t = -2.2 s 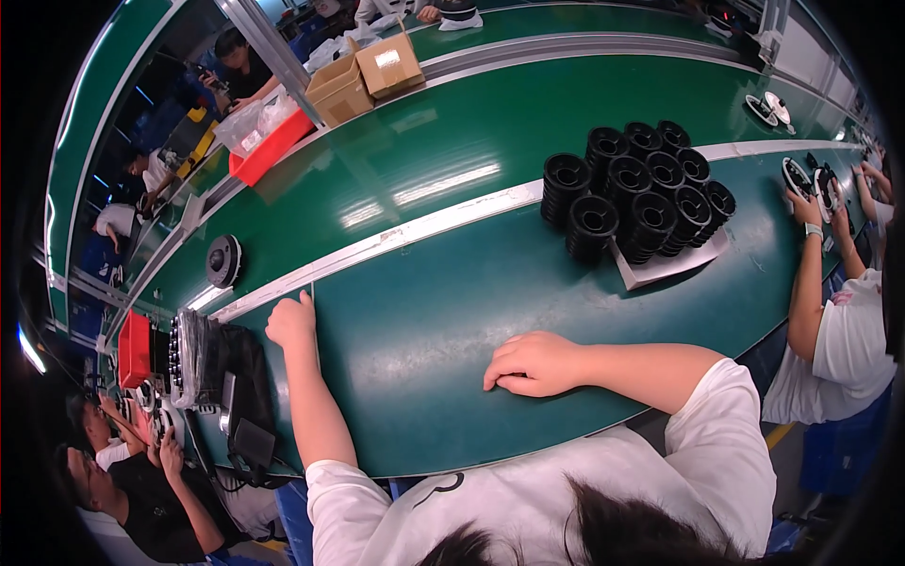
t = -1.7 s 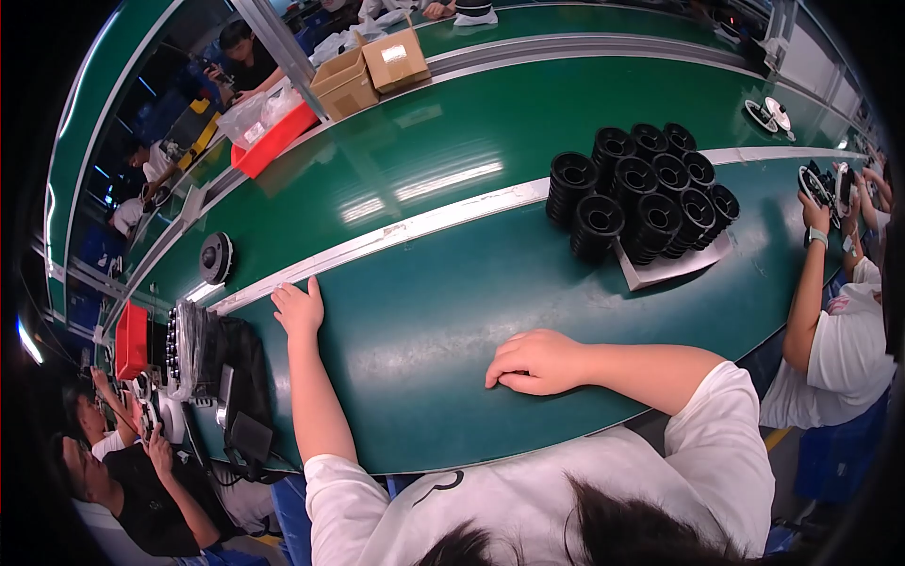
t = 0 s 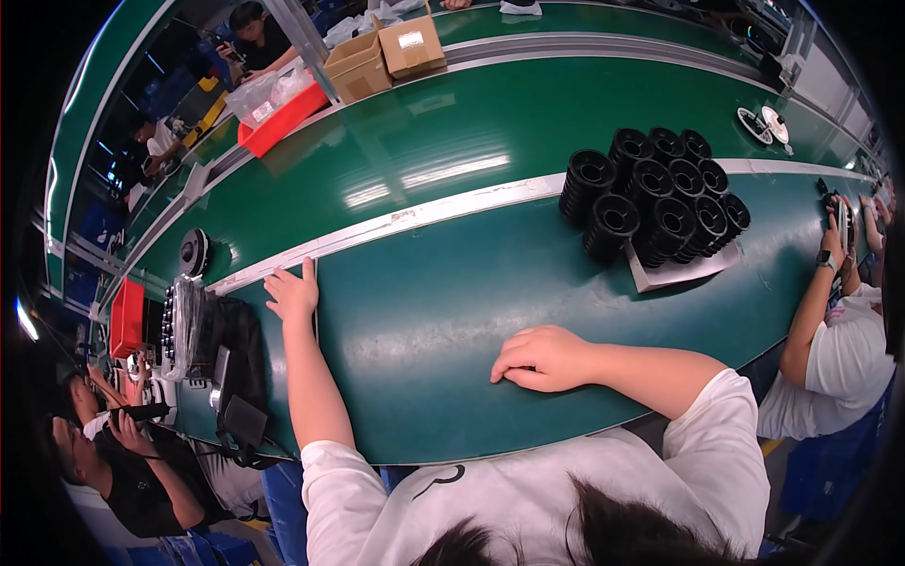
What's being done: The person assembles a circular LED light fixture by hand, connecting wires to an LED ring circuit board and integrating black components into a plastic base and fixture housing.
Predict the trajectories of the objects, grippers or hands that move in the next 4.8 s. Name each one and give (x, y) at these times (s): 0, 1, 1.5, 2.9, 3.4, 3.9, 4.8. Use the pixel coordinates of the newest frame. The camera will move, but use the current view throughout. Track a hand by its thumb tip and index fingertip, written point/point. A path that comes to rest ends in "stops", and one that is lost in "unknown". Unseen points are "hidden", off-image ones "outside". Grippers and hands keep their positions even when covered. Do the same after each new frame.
left hand: (309, 259)/(275, 268) (319, 260)/(281, 270) (283, 282)/(263, 285) (282, 258)/(281, 266) (290, 260)/(290, 270) stops

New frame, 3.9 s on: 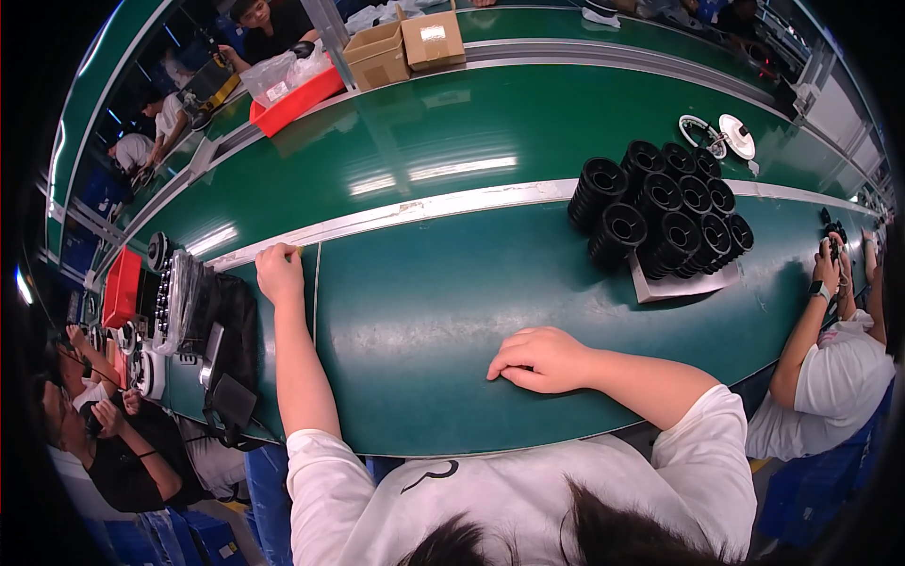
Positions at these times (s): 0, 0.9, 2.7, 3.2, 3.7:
yellow rubber band: (294, 249) (289, 238) (278, 233) (277, 236) (292, 243)
left hand: (293, 251)/(290, 252) (293, 246)/(288, 248) (285, 237)/(282, 235) (290, 242)/(284, 243) (293, 244)/(284, 255)

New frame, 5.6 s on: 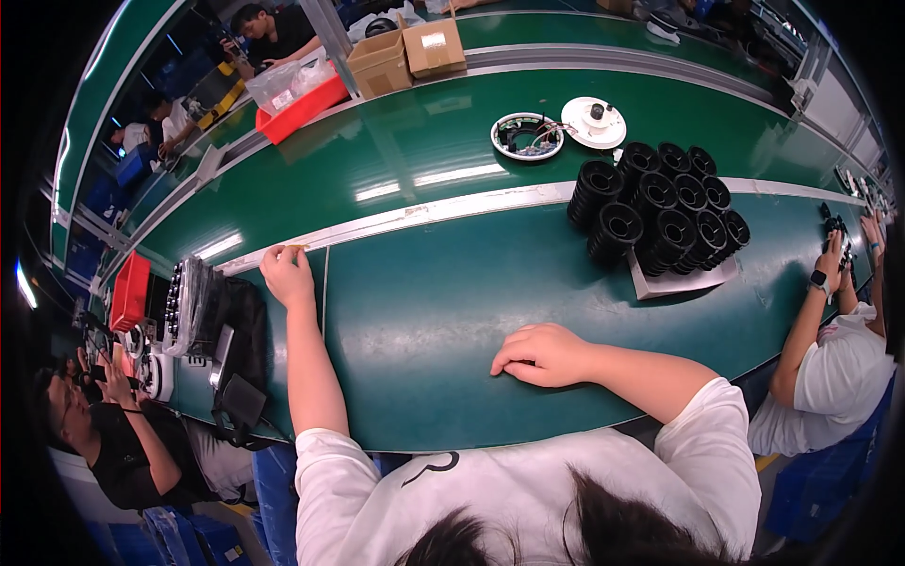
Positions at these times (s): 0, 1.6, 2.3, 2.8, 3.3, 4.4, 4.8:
yellow rubber band: (296, 248) (294, 313) stops
round LED ring housing: (527, 137) (527, 137) (527, 137) (527, 137) (394, 158) (435, 230) (458, 217)
white base plate with motor and wires: (594, 123) (594, 123) (594, 123) (594, 123) (594, 123) (464, 349) (499, 318)

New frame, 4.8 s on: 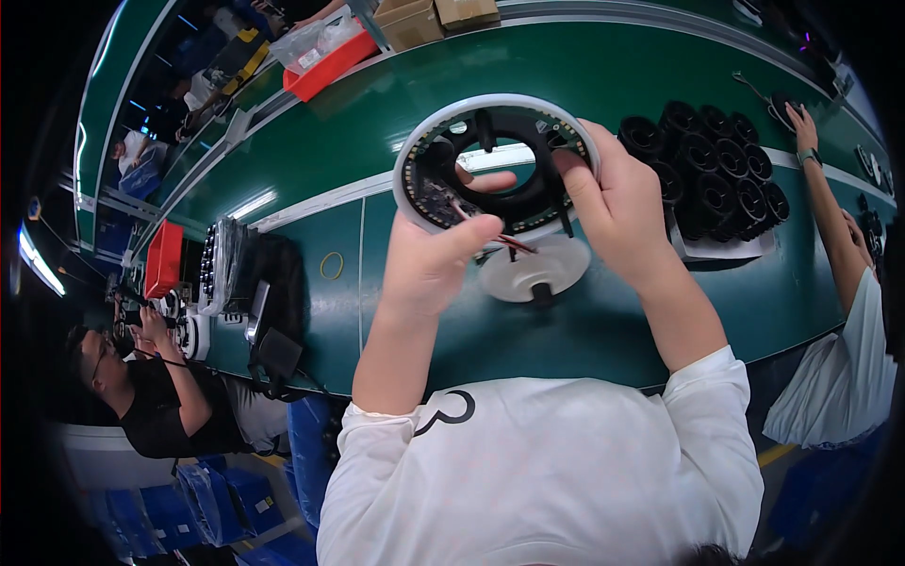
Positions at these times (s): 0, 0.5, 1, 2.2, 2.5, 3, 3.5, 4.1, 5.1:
round LED ring housing: (495, 167) (435, 150) (446, 169) (434, 178) (436, 189) (434, 197) (434, 203) (420, 207) (447, 209)
white base plate with motor and wires: (534, 269) (485, 268) (549, 292) (528, 292) (513, 287) (508, 281) (502, 283) (515, 265) (518, 271)
black plastic ring insert: (641, 134) (641, 134) (641, 134) (641, 134) (641, 134) (641, 134) (641, 134) (641, 134) (599, 102)
left hand: (495, 222)/(478, 165) (460, 212)/(409, 159) (464, 219)/(407, 164) (463, 240)/(414, 193) (459, 247)/(424, 206) (450, 248)/(419, 216) (459, 255)/(425, 219) (454, 258)/(415, 225) (469, 264)/(433, 225)
right hand: (563, 166)/(555, 134) (547, 234)/(552, 212) (516, 245)/(509, 226) (503, 239)/(497, 233) (495, 243)/(493, 240) (494, 251)/(489, 245) (498, 249)/(495, 244) (545, 208)/(543, 196) (611, 133)/(615, 123)

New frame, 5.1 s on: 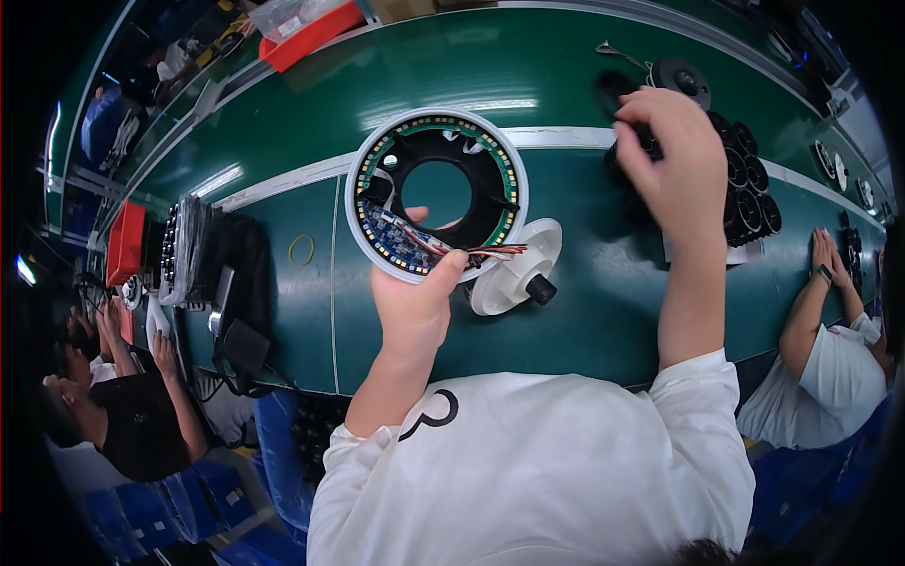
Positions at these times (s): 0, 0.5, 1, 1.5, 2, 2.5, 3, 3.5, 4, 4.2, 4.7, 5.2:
round LED ring housing: (437, 194) (476, 211) (475, 201) (492, 200) (489, 231) (516, 239) (473, 231) (479, 233) (533, 243) (521, 243) stops
white base plate with motor and wires: (518, 269) (530, 292) (538, 299) (535, 291) (600, 239) (631, 247) (545, 254) (550, 257) (609, 265) (594, 263) (587, 267) (584, 253)
black plastic ring insert: (618, 96) (480, 211) (473, 201) (489, 199) (483, 225) (521, 241) (530, 241) (540, 241) (549, 241) hidden hidden hidden
left hand: (462, 257)/(421, 211) (498, 276)/(462, 218) (489, 262)/(453, 199) (505, 277)/(462, 213) (515, 309)/(469, 250) (528, 292)/(519, 248) (540, 306)/(507, 252) (548, 304)/(511, 244) (572, 308)/(527, 249) (580, 317)/(525, 241) (578, 327)/(519, 243) (560, 335)/(532, 241)
right hand: (626, 130)/(631, 120) (532, 243)/(524, 237) (585, 211)/(578, 196) (554, 313)/(518, 323) (574, 267)/(548, 252) (634, 292)/(650, 252) (576, 281)/(606, 271) (587, 283)/(612, 205) (649, 302)/(644, 229) (632, 289)/(649, 211) (612, 291)/(659, 213) (622, 283)/(639, 208)

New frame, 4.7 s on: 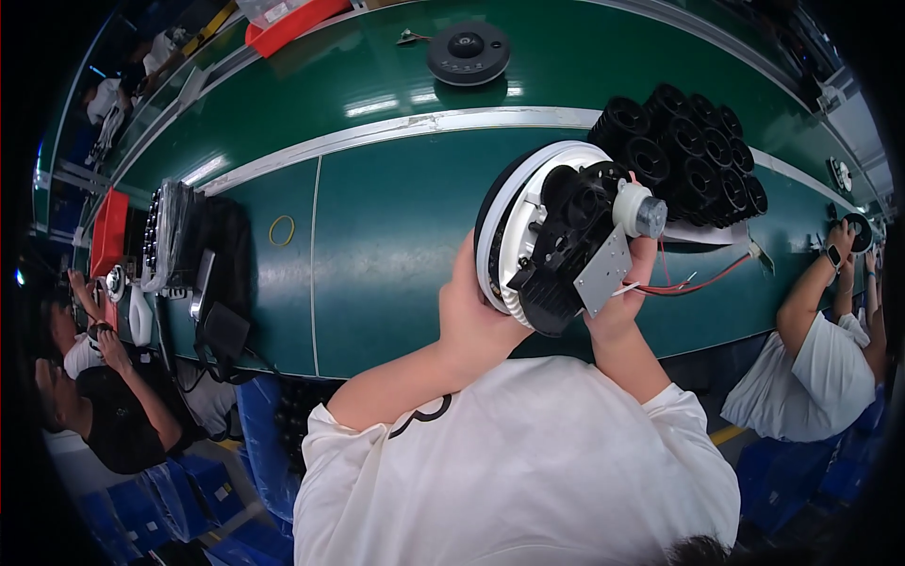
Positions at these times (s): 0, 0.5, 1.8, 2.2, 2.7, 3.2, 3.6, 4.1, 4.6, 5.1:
round LED ring housing: (502, 219) (495, 220) (605, 260) (629, 274) (611, 263) (589, 251) (568, 239) (550, 253) (549, 259) (522, 239)
white base plate with motor and wires: (568, 241) (565, 227) (530, 236) (555, 252) (560, 264) (565, 259) (516, 225) (531, 253) (541, 263) (520, 245)
left hand: (560, 302)/(500, 216) (543, 310)/(512, 216) (449, 232)/(504, 213) (484, 255)/(531, 239) (499, 280)/(507, 230) (491, 272)/(527, 252) (475, 240)/(549, 258) (451, 270)/(485, 235) (493, 295)/(479, 228) (489, 270)/(470, 218)
right hand: (594, 264)/(642, 188) (605, 255)/(622, 184) (534, 275)/(554, 221) (555, 281)/(570, 221) unknown

